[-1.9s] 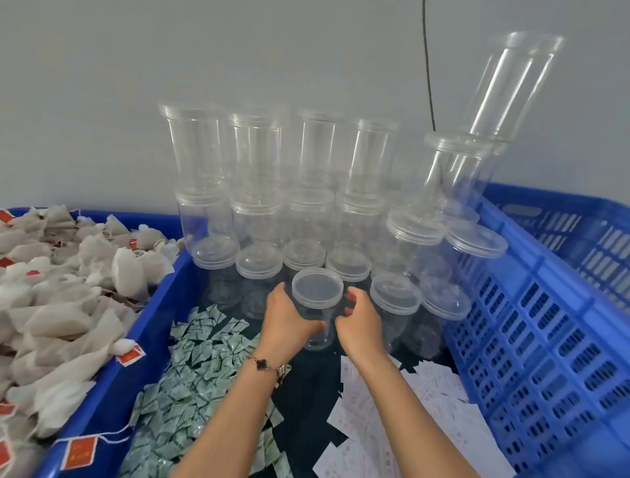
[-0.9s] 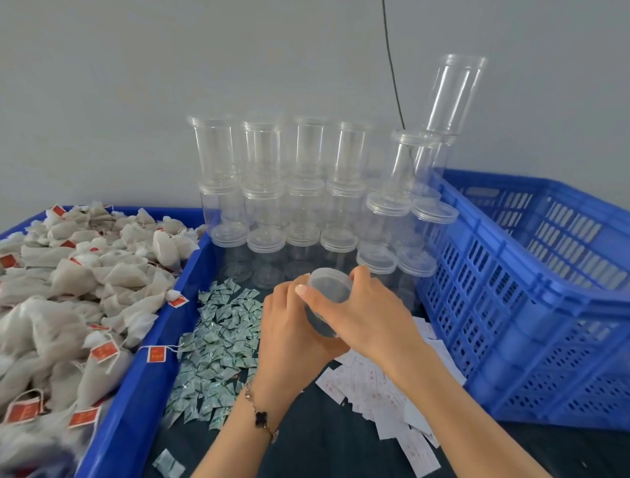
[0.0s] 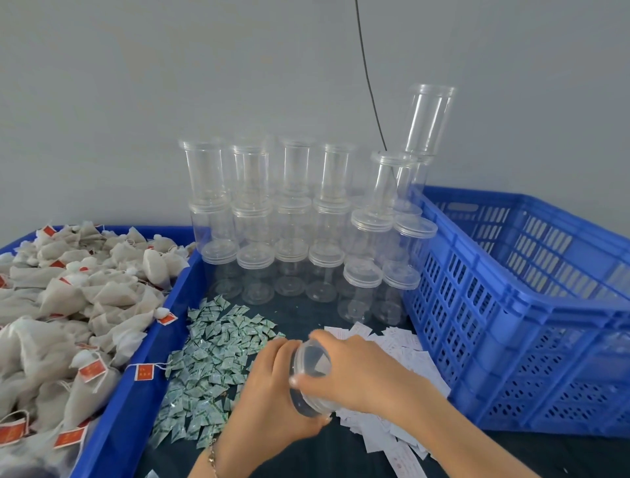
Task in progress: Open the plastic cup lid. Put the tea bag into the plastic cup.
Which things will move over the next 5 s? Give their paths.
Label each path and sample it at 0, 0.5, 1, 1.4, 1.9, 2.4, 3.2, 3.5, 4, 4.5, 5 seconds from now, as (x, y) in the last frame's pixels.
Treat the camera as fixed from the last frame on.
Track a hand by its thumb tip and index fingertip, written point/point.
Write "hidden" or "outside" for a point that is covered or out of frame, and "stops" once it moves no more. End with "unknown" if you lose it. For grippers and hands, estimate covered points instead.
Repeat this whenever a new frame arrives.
clear plastic cup: (306, 386) (300, 374) (301, 370) (301, 363) (276, 362) (227, 341) (207, 319) (194, 319) (196, 326) (201, 334) (199, 335)
clear round lid: (317, 375) (311, 364) (309, 356) (312, 349) (309, 305) (284, 302) (289, 306) stops
white tea bag with red tag: hidden hidden hidden hidden hidden hidden hidden hidden hidden (141, 301) (142, 286)
left hand: (328, 416)/(313, 345) (330, 408)/(309, 342) (327, 407)/(305, 335) (323, 394)/(304, 329) (298, 375)/(265, 317) (255, 346)/(202, 311) (236, 319)/(182, 298) (231, 317)/(180, 295) (232, 327)/(171, 300) (233, 335)/(172, 312) (230, 335)/(165, 314)
right hand: (296, 394)/(293, 335) (298, 389)/(291, 331) (286, 366)/(296, 316) (279, 342)/(297, 290) (293, 336)/(296, 286) (263, 303)/(272, 285) (154, 247)/(143, 242) (110, 302)/(94, 291) (165, 234)/(163, 221) (160, 281)/(151, 281) (159, 278)/(148, 264)

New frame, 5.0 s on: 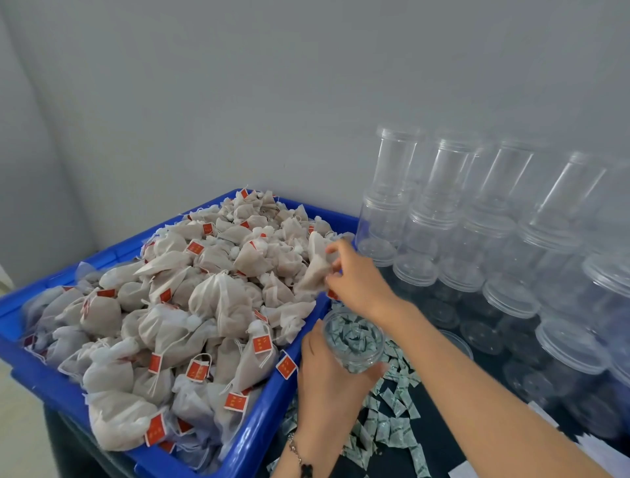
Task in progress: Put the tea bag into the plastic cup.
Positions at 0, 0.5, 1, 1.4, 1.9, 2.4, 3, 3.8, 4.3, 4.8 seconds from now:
clear plastic cup: (353, 346) (351, 349) (352, 349) (348, 349) (349, 351) (345, 354) (369, 369) (356, 337) (354, 348) (354, 347)
white tea bag with red tag: (296, 311) (296, 311) (329, 283) (344, 355) (346, 364) hidden hidden hidden hidden hidden
white tea bag with red tag: hidden hidden hidden (306, 303) (312, 301) (338, 351) hidden hidden hidden hidden
white tea bag with red tag: hidden hidden hidden (280, 300) (280, 300) (280, 300) (280, 300) (278, 295) (357, 363) (367, 365)
left hand: (387, 362)/(325, 309) (386, 364)/(330, 315) (384, 367)/(334, 316) (379, 360)/(329, 317) (380, 373)/(328, 321) (385, 367)/(322, 317) (405, 390)/(350, 326) (357, 348)/(328, 323) (393, 381)/(346, 322) (386, 368)/(336, 324)
right hand: (330, 270)/(322, 252) (313, 301)/(299, 289) (334, 269)/(335, 263) (323, 315)/(303, 296) (318, 265)/(317, 271) (306, 295)/(297, 293) (365, 362)/(371, 371) (292, 279)/(290, 286) (350, 341)/(344, 344) (356, 405)/(351, 371)

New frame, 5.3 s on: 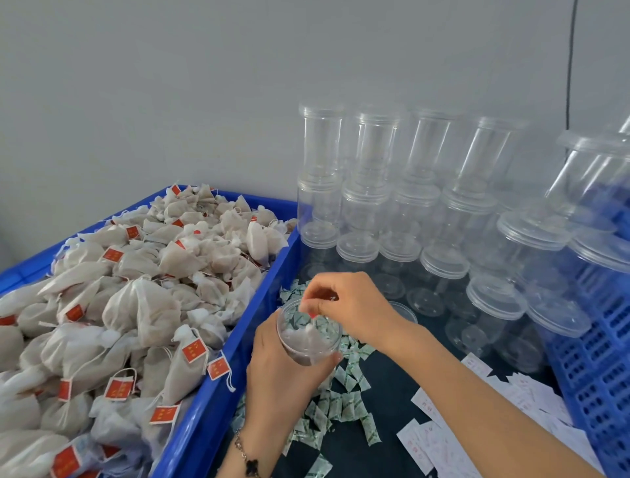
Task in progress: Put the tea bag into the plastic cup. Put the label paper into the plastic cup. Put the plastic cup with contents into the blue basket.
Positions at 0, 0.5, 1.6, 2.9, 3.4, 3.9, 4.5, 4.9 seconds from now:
clear plastic cup: (308, 340) (301, 337) (420, 436) (426, 440) outside outside outside outside
white tea bag with red tag: (308, 339) (300, 343) (417, 447) (419, 452) outside outside outside outside
white label paper: hidden hidden (472, 435) (431, 412) (594, 424) outside hidden hidden
left hand: (343, 356)/(284, 304) (334, 354)/(275, 309) outside/(398, 392) outside/(412, 399) outside outside outside unknown
right hand: (293, 301)/(302, 308) (348, 343)/(343, 341) (460, 445)/(460, 405) (448, 404)/(439, 373) (606, 406)/(592, 356) outside outside outside

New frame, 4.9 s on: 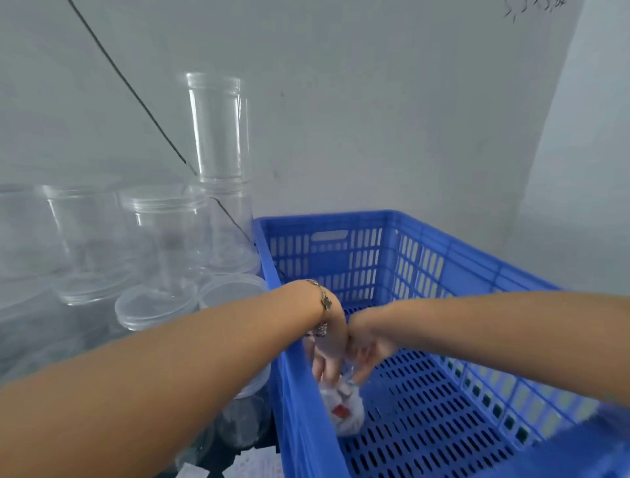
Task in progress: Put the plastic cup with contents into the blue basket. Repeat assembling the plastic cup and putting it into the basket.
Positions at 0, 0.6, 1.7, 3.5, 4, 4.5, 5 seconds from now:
clear plastic cup: (219, 128) (219, 128) (220, 134) outside outside outside outside
clear round lid: (214, 82) (214, 82) (215, 83) outside outside hidden hidden
right hand: (352, 364)/(348, 356) (306, 318)/(310, 313) (266, 83)/(274, 113) unknown

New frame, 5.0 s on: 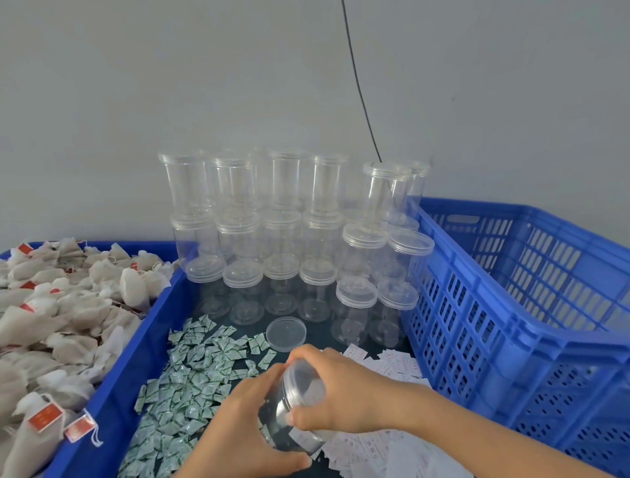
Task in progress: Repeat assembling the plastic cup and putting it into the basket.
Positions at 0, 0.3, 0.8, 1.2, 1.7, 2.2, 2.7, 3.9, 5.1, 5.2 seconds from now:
clear plastic cup: (283, 419) (268, 420) (213, 381) (186, 397) (175, 407) (129, 451) (133, 457) (132, 457) (119, 453) (116, 448)
clear round lid: (305, 394) (313, 365) (302, 333) (301, 338) (299, 346) stops
white tea bag with red tag: (34, 439) (34, 439) (34, 439) (34, 439) (34, 441) (136, 465) (137, 469) (134, 466) hidden hidden
white tea bag with red tag: hidden hidden hidden hidden hidden (19, 410) (63, 389) hidden hidden hidden
left hand: (310, 467)/(299, 360) (287, 451)/(280, 361) (243, 396)/(187, 351) (218, 410)/(153, 375) (190, 436)/(149, 402) (177, 464)/(100, 422) (176, 470)/(99, 420) (176, 469)/(109, 427) (163, 460)/(96, 415) (165, 449)/(94, 406)
right hand: (283, 422)/(279, 365) (304, 408)/(287, 338) (283, 342)/(324, 325) (113, 337)/(98, 334) (9, 415)/(36, 415) (51, 402)/(59, 393) (58, 389)/(84, 370) (88, 401)/(81, 404) outside outside

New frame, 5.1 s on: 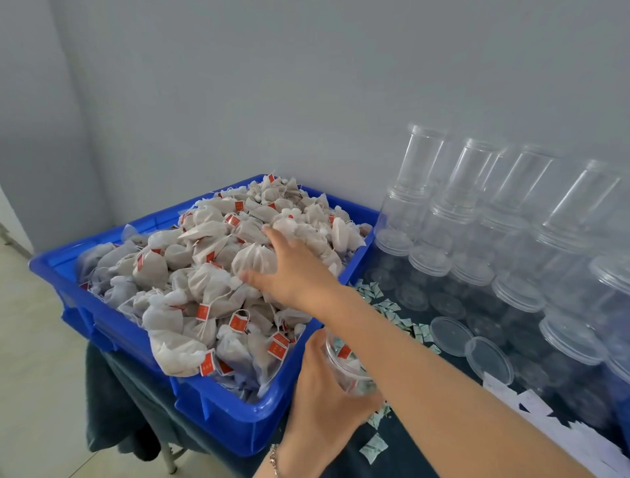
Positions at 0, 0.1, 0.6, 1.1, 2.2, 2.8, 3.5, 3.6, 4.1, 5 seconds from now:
clear plastic cup: (351, 367) (346, 361) (349, 344) (360, 328) (359, 334) (388, 373) (439, 388) (473, 398) (531, 463) outside
white tea bag with red tag: (266, 266) (268, 273) (275, 276) (374, 260) (359, 345) hidden hidden hidden hidden hidden
white tea bag with red tag: hidden hidden hidden hidden (350, 265) (390, 379) (440, 395) (472, 407) (531, 471) hidden
small green sachet: hidden hidden hidden hidden hidden hidden (499, 344) (501, 395) hidden hidden
white label paper: hidden hidden hidden hidden hidden hidden hidden hidden outside (586, 464)
left hand: (386, 394)/(337, 326) (389, 386)/(331, 318) (388, 341)/(333, 305) (402, 350)/(339, 299) (396, 360)/(335, 306) (414, 413)/(368, 345) (472, 433)/(424, 356) (502, 445)/(449, 363) outside/(517, 428) outside/(578, 450)
right hand: (241, 274)/(258, 232) (271, 268)/(270, 249) (277, 276)/(281, 271) (365, 280)/(359, 243) (353, 250)/(354, 241) (411, 380)/(399, 375) (513, 357)/(502, 348) (516, 391)/(503, 377) outside/(541, 476) (589, 444)/(590, 436)

